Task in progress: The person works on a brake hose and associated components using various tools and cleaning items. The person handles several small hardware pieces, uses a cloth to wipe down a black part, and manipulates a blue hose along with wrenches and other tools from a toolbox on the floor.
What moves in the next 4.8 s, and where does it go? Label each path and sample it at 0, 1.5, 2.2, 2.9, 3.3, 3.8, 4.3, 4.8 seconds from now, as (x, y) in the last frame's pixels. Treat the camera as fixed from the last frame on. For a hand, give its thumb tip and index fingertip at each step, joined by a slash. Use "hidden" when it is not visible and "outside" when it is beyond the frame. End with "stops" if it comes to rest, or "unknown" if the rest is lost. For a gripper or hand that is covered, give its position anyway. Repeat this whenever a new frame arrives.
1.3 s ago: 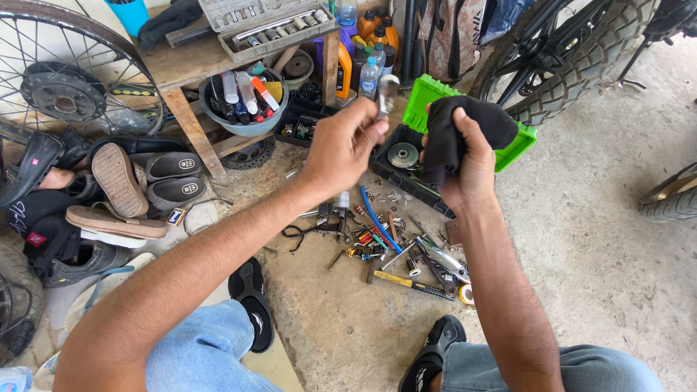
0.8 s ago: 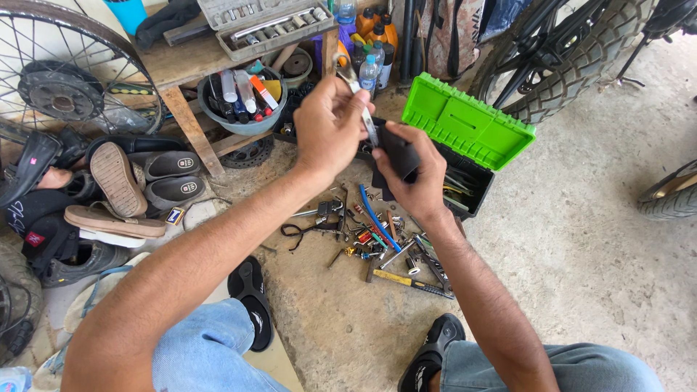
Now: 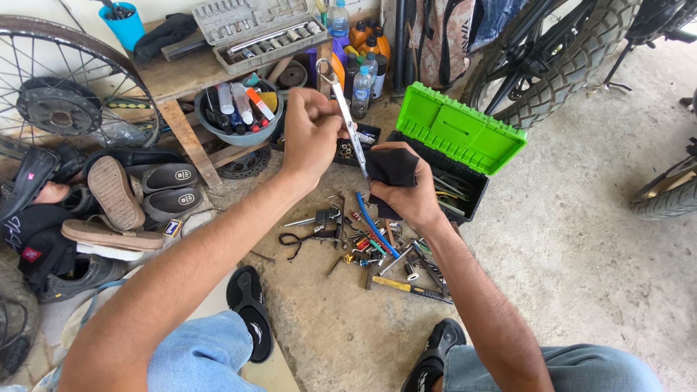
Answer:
silver offset ring wrench: (348, 122) (330, 161) (340, 156) (337, 173) (337, 175) (344, 163) (345, 176) (349, 202)
black cloth: (392, 170) (408, 157) (430, 164) (409, 185) (410, 172) (423, 185) (388, 204) (373, 248)
left hand: (337, 120)/(324, 99) (364, 165)/(345, 162) (356, 161)/(343, 155) (356, 178)/(341, 176) (362, 178)/(348, 171) (354, 164)/(340, 165) (343, 181)/(332, 186) (351, 203)/(343, 208)
right hand: (371, 186)/(372, 154) (396, 145)/(410, 131) (411, 153)/(422, 137) (392, 171)/(401, 157) (399, 158)/(410, 150) (409, 177)/(402, 167) (385, 199)/(384, 192) (364, 254)/(376, 240)

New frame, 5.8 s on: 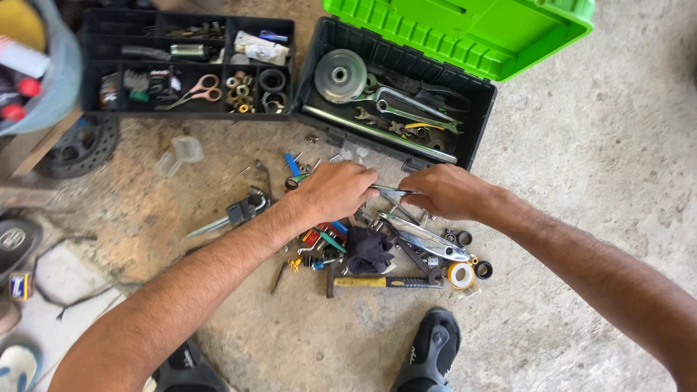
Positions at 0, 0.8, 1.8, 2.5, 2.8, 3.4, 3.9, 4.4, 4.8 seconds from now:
silver offset ring wrench: (386, 189) (407, 134) (399, 140) (383, 122) stops
small metal bolt: hidden hidden hidden hidden hidden hidden (406, 204) (330, 180) (273, 190)
left hand: (377, 195)/(366, 184) (374, 132)/(369, 123) (360, 126)/(356, 121) (361, 155)/(349, 151) (353, 192)/(344, 189) (401, 209)/(407, 206) (407, 209)/(405, 203) (337, 184)/(335, 176) (280, 193)/(275, 185)
right hand: (404, 204)/(401, 192) (438, 157)/(441, 150) (439, 165)/(442, 152) (432, 145)/(433, 136) (416, 167)/(419, 158) (449, 209)/(448, 204) (457, 212)/(456, 205) (433, 196)/(432, 190) (368, 215)/(365, 203)

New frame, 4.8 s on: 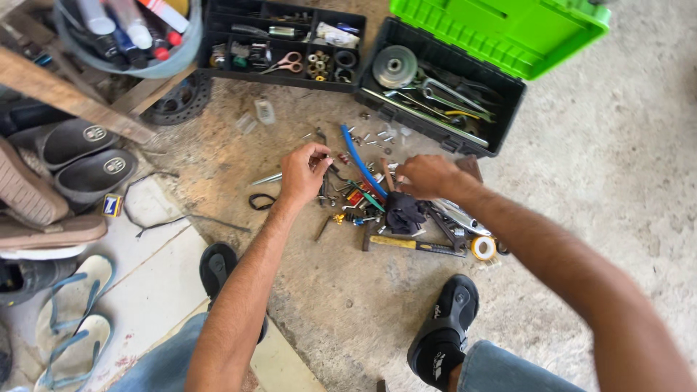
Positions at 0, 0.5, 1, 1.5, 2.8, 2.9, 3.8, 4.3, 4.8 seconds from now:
teal and black toothbrush: (367, 197) (373, 188) (429, 75) (575, 244) outside outside (446, 329) (410, 312) (412, 340)
small metal bolt: (325, 157) (316, 159) (328, 117) (393, 167) (400, 210) (400, 207) (346, 184) (357, 208) (361, 205)
left hand: (330, 160)/(327, 152) (318, 164)/(315, 155) (327, 125)/(321, 112) (389, 184)/(377, 169) (395, 228)/(388, 206) (390, 231)/(382, 212) (337, 210)/(328, 184) (338, 233)/(332, 204) (362, 227)/(355, 203)
right hand: (401, 190)/(399, 181) (375, 194)/(374, 182) (408, 90)/(411, 95) (452, 143)/(421, 148) (419, 217)/(410, 186) (427, 211)/(414, 181) (453, 203)/(406, 215) (420, 213)/(397, 208) (423, 218)/(399, 208)

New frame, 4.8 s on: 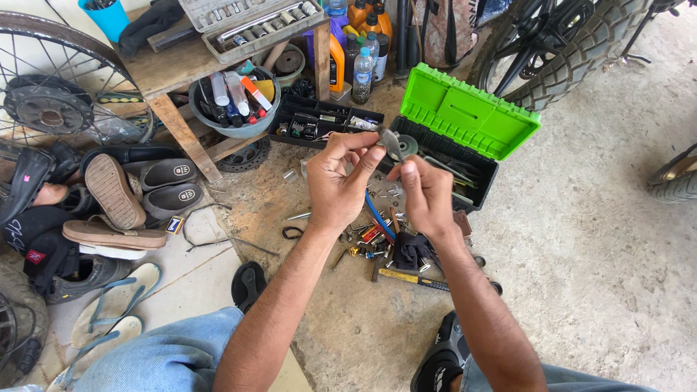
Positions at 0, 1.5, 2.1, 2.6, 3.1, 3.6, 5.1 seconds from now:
teal and black toothbrush: (404, 163) (401, 171) (458, 131) (468, 133) (465, 135) (438, 138) (398, 162)
small metal bolt: (381, 138) (377, 136) (400, 153) (406, 153) (402, 154) (388, 140) (367, 132)
left hand: (381, 151)/(379, 138) (365, 142)/(372, 145) (394, 161)/(393, 147) (403, 164)/(401, 148) (401, 164)/(396, 148) (381, 154)/(381, 143) (363, 143)/(359, 136)
right hand: (408, 164)/(396, 179) (404, 168)/(388, 181) (436, 146)/(413, 153) (425, 155)/(419, 155) (417, 155)/(412, 148) (438, 149)/(405, 146) (399, 165)/(388, 174)

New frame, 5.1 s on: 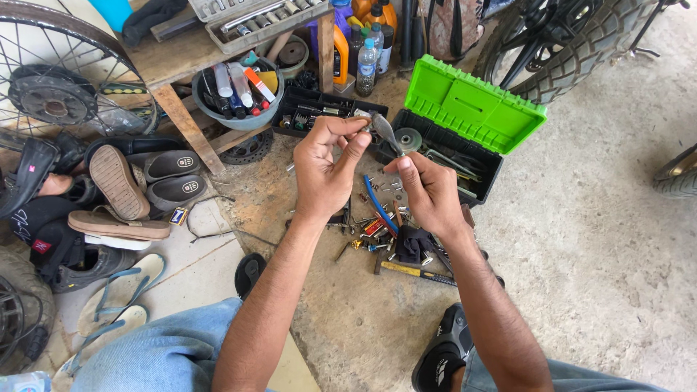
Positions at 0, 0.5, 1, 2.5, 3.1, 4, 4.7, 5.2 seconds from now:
black cloth: (413, 244) (413, 244) (413, 244) (403, 163) (409, 165) (410, 154) (399, 152) (403, 157)
teal and black toothbrush: (401, 156) (415, 143) (407, 197) (427, 217) stops
small metal bolt: (369, 125) (361, 121) (343, 183) (380, 153) hidden hidden (387, 145) (384, 137)
left hand: (366, 136)/(361, 129) (355, 129)/(353, 124) (339, 184)/(344, 180) (377, 158)/(373, 150) (403, 151)/(408, 140) (406, 140)/(393, 139) (379, 128)/(380, 155) (372, 130)/(382, 151)
right hand: (402, 159)/(391, 168) (418, 152)/(407, 157) (404, 197)/(406, 192) (404, 167)/(412, 141) (433, 134)/(417, 122) (406, 147)/(413, 125) (396, 152)/(400, 124) (431, 130)/(403, 134)

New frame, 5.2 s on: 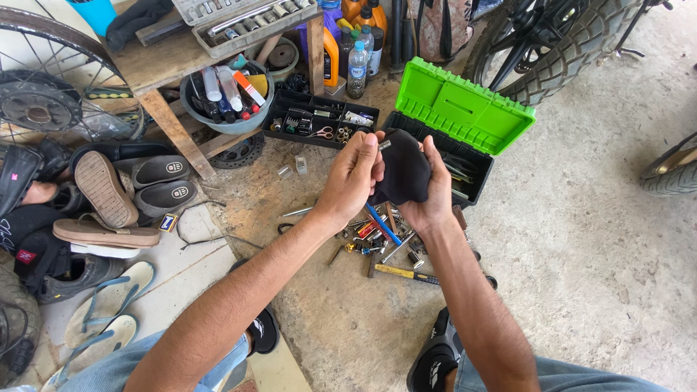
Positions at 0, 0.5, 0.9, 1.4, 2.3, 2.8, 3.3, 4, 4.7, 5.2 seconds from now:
black cloth: (403, 167) (404, 164) (445, 155) (412, 170) (418, 173) (422, 160) (407, 222) (401, 247) stops
small metal bolt: (383, 145) (383, 146) (387, 139) (390, 163) (392, 166) (386, 155) (367, 189) (360, 195) (345, 173) (341, 149)
left hand: (371, 137)/(381, 159) (378, 145)/(371, 148) (394, 147)/(383, 136) (395, 165)/(386, 155) (384, 153)/(376, 187) (384, 160)/(380, 159) (365, 191)/(363, 189) (356, 197)/(357, 195) (344, 175)/(343, 166) (340, 149)/(337, 141)
right hand: (432, 136)/(403, 140) (416, 149)/(390, 145) (481, 136)/(435, 116) (397, 160)/(407, 138) (403, 165)/(412, 142) (448, 128)/(411, 134) (405, 206)/(411, 205) (374, 205)/(370, 201) (354, 178)/(349, 179) (348, 152)/(346, 154)

